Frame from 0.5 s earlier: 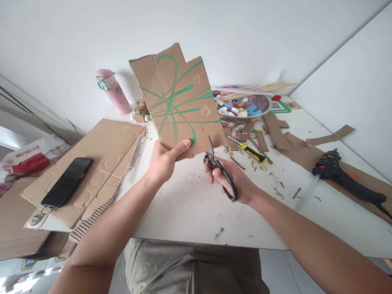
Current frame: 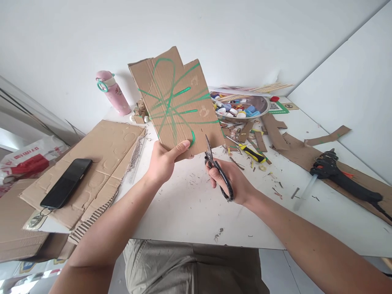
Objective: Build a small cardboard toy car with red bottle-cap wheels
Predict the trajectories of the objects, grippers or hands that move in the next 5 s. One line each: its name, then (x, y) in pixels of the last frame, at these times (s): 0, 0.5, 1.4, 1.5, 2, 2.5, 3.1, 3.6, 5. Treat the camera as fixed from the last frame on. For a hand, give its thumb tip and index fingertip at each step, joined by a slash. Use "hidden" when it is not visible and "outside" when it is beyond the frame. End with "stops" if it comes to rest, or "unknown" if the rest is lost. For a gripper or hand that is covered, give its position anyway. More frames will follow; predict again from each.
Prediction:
cardboard piece with green drawing: (177, 106) (177, 107) (174, 107) (174, 105) (171, 100) (175, 103) (180, 107) (186, 112) (195, 119)
left hand: (198, 142)/(186, 146) (199, 143)/(187, 147) (190, 139)/(179, 142) (190, 139)/(178, 143) (189, 137)/(175, 143) unknown
right hand: (207, 165)/(212, 177) (194, 164)/(219, 177) (204, 163)/(201, 170) (205, 162)/(203, 172) (202, 162)/(206, 173) (201, 161)/(208, 172) (203, 159)/(206, 172) (205, 156)/(207, 172) (218, 156)/(213, 175)

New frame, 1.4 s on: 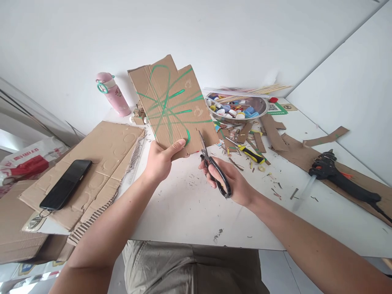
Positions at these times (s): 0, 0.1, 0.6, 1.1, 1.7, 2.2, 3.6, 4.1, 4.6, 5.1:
cardboard piece with green drawing: (173, 109) (173, 106) (170, 102) (174, 105) (179, 109) (184, 113) (194, 120) (193, 120) (182, 132) (172, 126)
black-handled scissors: (212, 165) (211, 165) (210, 164) (212, 164) (213, 165) (215, 164) (221, 165) (222, 164) (215, 172) (233, 160)
right hand: (203, 164)/(200, 171) (204, 163)/(202, 173) (201, 163)/(205, 174) (200, 162)/(207, 173) (201, 160)/(205, 172) (204, 157)/(206, 172) (216, 157)/(212, 175) (198, 160)/(215, 173) (215, 166)/(210, 183) (244, 155)/(224, 173)

